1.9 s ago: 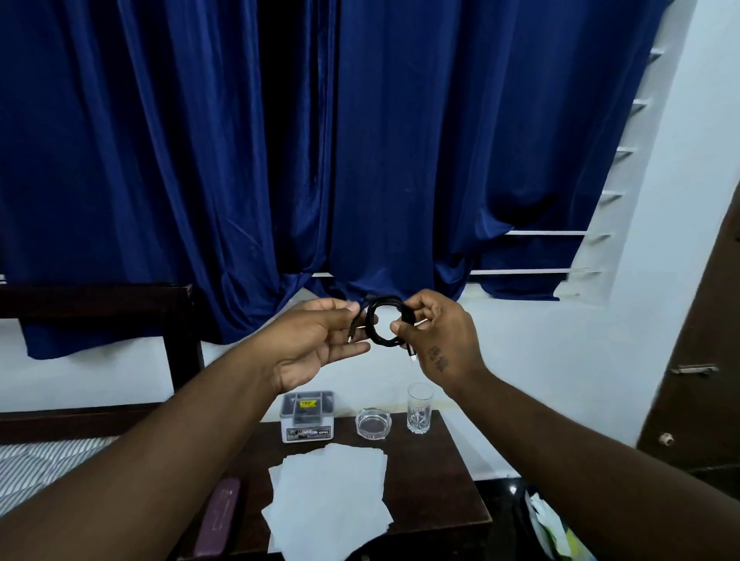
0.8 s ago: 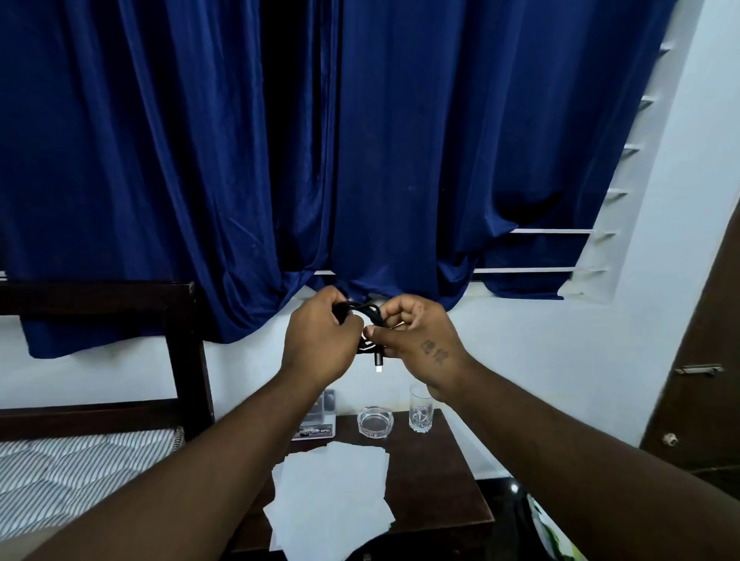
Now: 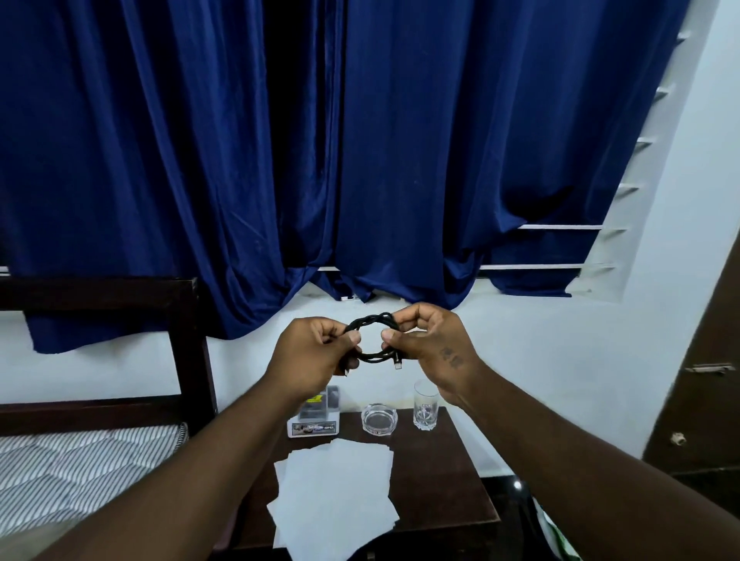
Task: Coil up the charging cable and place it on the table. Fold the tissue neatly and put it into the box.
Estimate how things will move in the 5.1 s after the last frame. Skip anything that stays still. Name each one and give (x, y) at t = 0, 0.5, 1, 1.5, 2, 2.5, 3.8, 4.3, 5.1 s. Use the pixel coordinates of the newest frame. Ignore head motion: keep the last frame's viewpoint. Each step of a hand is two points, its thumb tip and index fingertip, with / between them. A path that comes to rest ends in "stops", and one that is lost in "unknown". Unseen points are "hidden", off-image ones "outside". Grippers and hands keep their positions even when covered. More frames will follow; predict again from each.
black charging cable: (372, 337) (349, 391) (289, 413) (252, 418) (252, 430) stops
left hand: (354, 335)/(357, 347) (339, 387)/(334, 391) (277, 407)/(275, 410) (237, 419)/(241, 412) (234, 432)/(240, 418) (238, 437)/(241, 418) (317, 435)/(322, 415) (320, 490)/(316, 462) (330, 483)/(316, 468)
right hand: (384, 335)/(391, 321) (355, 384)/(359, 373) (307, 399)/(305, 396) (272, 409)/(271, 408) (265, 435)/(266, 432) (263, 439)/(263, 434) (347, 426)/(334, 421) (366, 472)/(357, 464) (335, 500)/(342, 474)

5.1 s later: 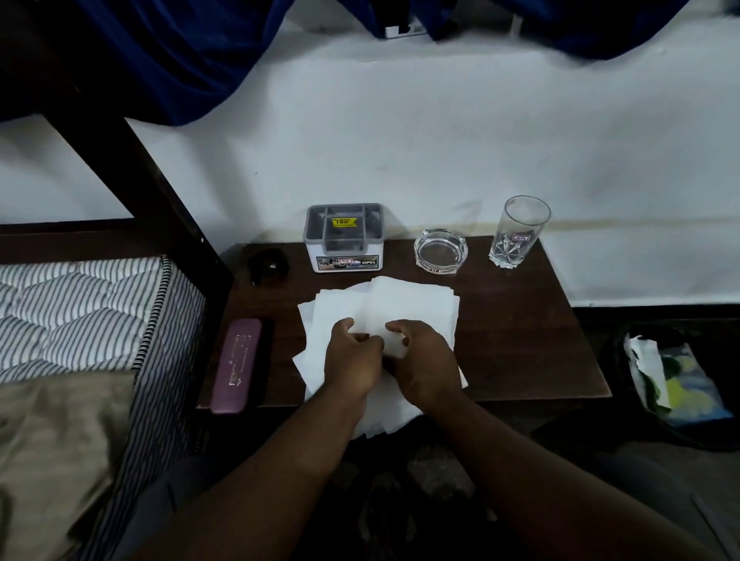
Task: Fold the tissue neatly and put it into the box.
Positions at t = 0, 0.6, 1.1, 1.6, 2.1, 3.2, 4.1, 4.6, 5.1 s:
stack of white tissues: (382, 341) (384, 338) (387, 322) (392, 350) (372, 352) (359, 345) (363, 339) (364, 332) (390, 318)
left hand: (373, 341)/(353, 317) (386, 320)/(371, 311) (394, 310)/(372, 302) (341, 306)/(359, 317) (380, 344)/(390, 335) (333, 331)/(315, 310) (333, 322)/(330, 310) (339, 330)/(336, 313) (377, 353)/(370, 340)
right hand: (380, 359)/(389, 326) (389, 356)/(384, 325) (386, 350)/(388, 326) (435, 304)/(440, 324) (380, 374)/(378, 358) (368, 348)/(383, 308) (373, 344)/(404, 305) (386, 319)/(392, 311) (418, 302)/(421, 301)

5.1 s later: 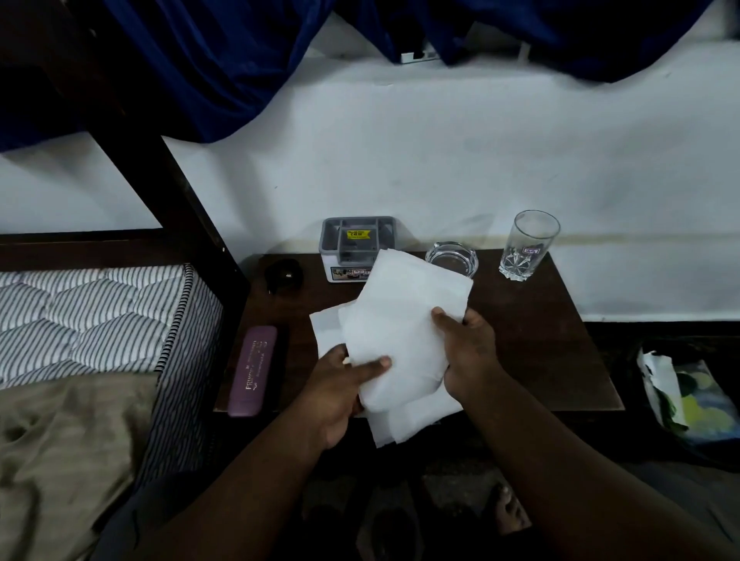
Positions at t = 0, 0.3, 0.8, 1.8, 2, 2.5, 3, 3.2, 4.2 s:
stack of white tissues: (402, 327) (416, 325) (396, 320) (386, 328) (381, 339) (411, 300) (415, 342) (396, 336) (354, 335)
left hand: (389, 361)/(382, 348) (379, 362)/(377, 349) (346, 318)/(356, 286) (355, 295)/(352, 308) (363, 320)/(362, 313) (326, 299)/(342, 316) (302, 329)/(321, 350) (272, 302)/(303, 324) (289, 277)/(308, 289)
right hand: (429, 312)/(432, 311) (451, 298)/(454, 297) (450, 303)/(452, 302) (406, 322)/(397, 310) (421, 298)/(394, 308) (422, 316)/(419, 299) (434, 349)/(432, 333) (413, 349)/(409, 329) (375, 325)/(378, 319)

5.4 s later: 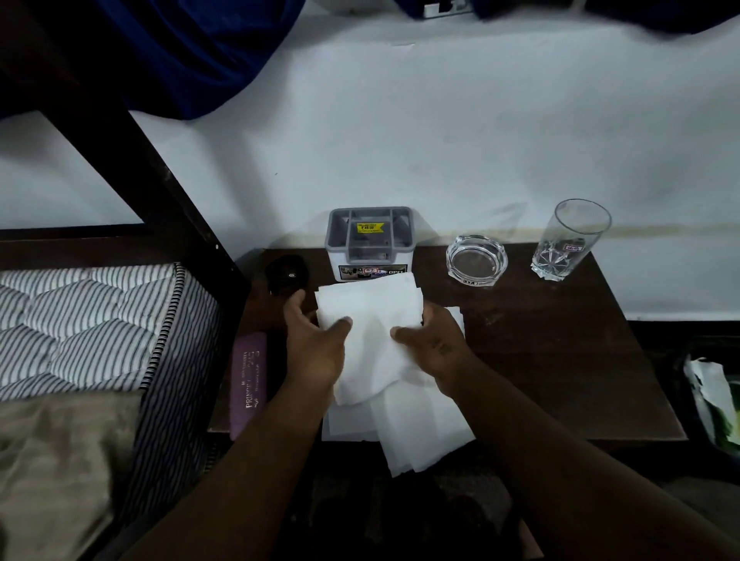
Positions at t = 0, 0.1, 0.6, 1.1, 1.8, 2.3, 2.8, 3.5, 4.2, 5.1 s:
stack of white tissues: (370, 335) (372, 336) (400, 338) (483, 339) (412, 375) (414, 372) (417, 374) (444, 348) (418, 359) (414, 350)
left hand: (347, 320)/(304, 294) (346, 327)/(308, 285) (369, 321)/(340, 262) (281, 335)/(326, 352) (307, 312)/(338, 335) (347, 313)/(368, 334) (414, 396)/(377, 373) (407, 352)/(407, 331) (405, 362)/(389, 333) (398, 348)/(380, 323)
right hand: (392, 334)/(393, 316) (388, 334)/(393, 316) (415, 324)/(404, 299) (495, 346)/(490, 327) (432, 367)/(440, 358) (435, 373)/(440, 362) (432, 375)/(444, 356) (465, 343)/(448, 323) (431, 340)/(443, 324) (426, 343)/(439, 322)

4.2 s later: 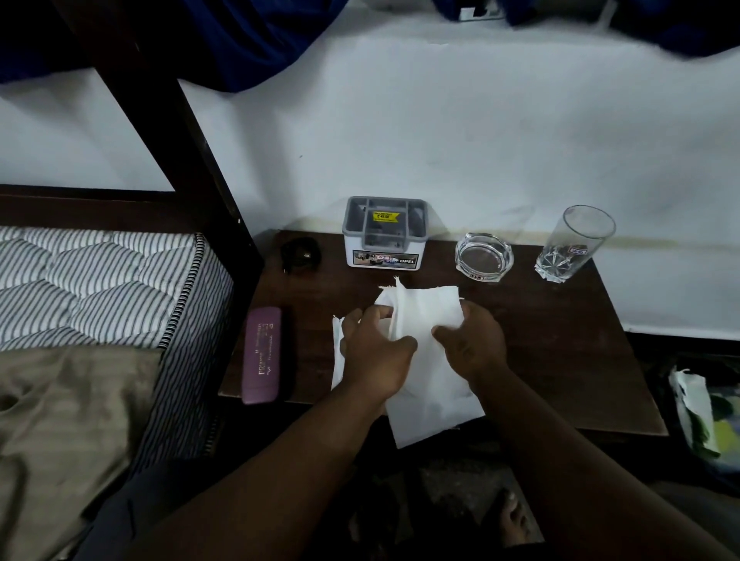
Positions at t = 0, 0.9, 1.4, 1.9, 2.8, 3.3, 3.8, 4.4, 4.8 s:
stack of white tissues: (423, 342) (420, 335) (424, 311) (435, 345) (447, 375) (430, 386) (461, 506) (443, 511) (395, 392)
left hand: (413, 343)/(398, 315) (406, 331)/(389, 307) (396, 308)/(387, 284) (391, 329)/(376, 287) (397, 377)/(417, 370) (410, 383)/(433, 328) (430, 494)/(457, 409) (391, 436)/(404, 441) (364, 370)/(355, 357)
right hand: (436, 327)/(448, 314) (431, 329)/(445, 311) (519, 300)/(473, 305) (536, 402)/(552, 423) (638, 340)/(574, 287) (537, 394)/(547, 411) (640, 405)/(511, 411) (479, 526)/(462, 471) (426, 400)/(426, 387)

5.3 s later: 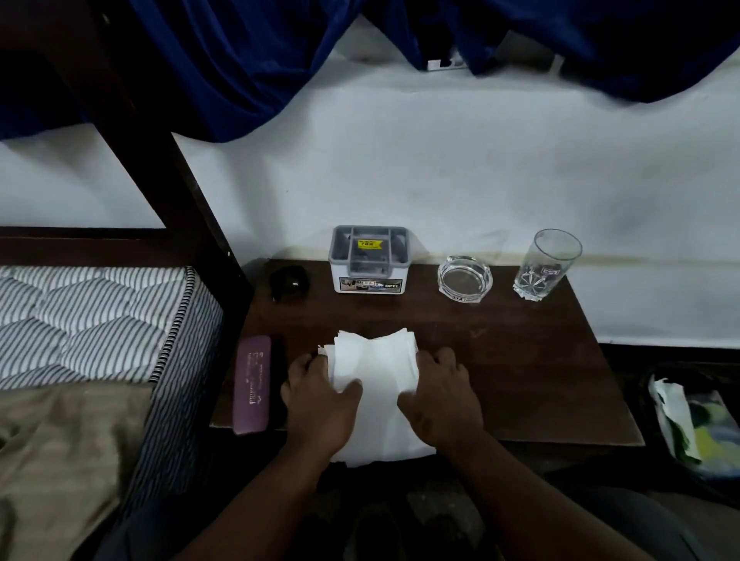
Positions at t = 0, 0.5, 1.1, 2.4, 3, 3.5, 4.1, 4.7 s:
stack of white tissues: (377, 396) (377, 394) (382, 404) (405, 427) (433, 482) (471, 476) (460, 435) (455, 348)
left hand: (355, 380)/(329, 360) (359, 382)/(344, 359) (361, 382)/(324, 345) (376, 396)/(398, 388) (428, 476)/(398, 419) (510, 526)/(487, 464) (456, 452)/(436, 436) (428, 429)/(429, 378)
right hand: (403, 392)/(416, 364) (401, 395)/(411, 363) (391, 392)/(408, 375) (429, 408)/(404, 399) (462, 472)/(468, 461) (474, 421)/(462, 450) (468, 431)/(449, 407) (425, 345)/(435, 371)

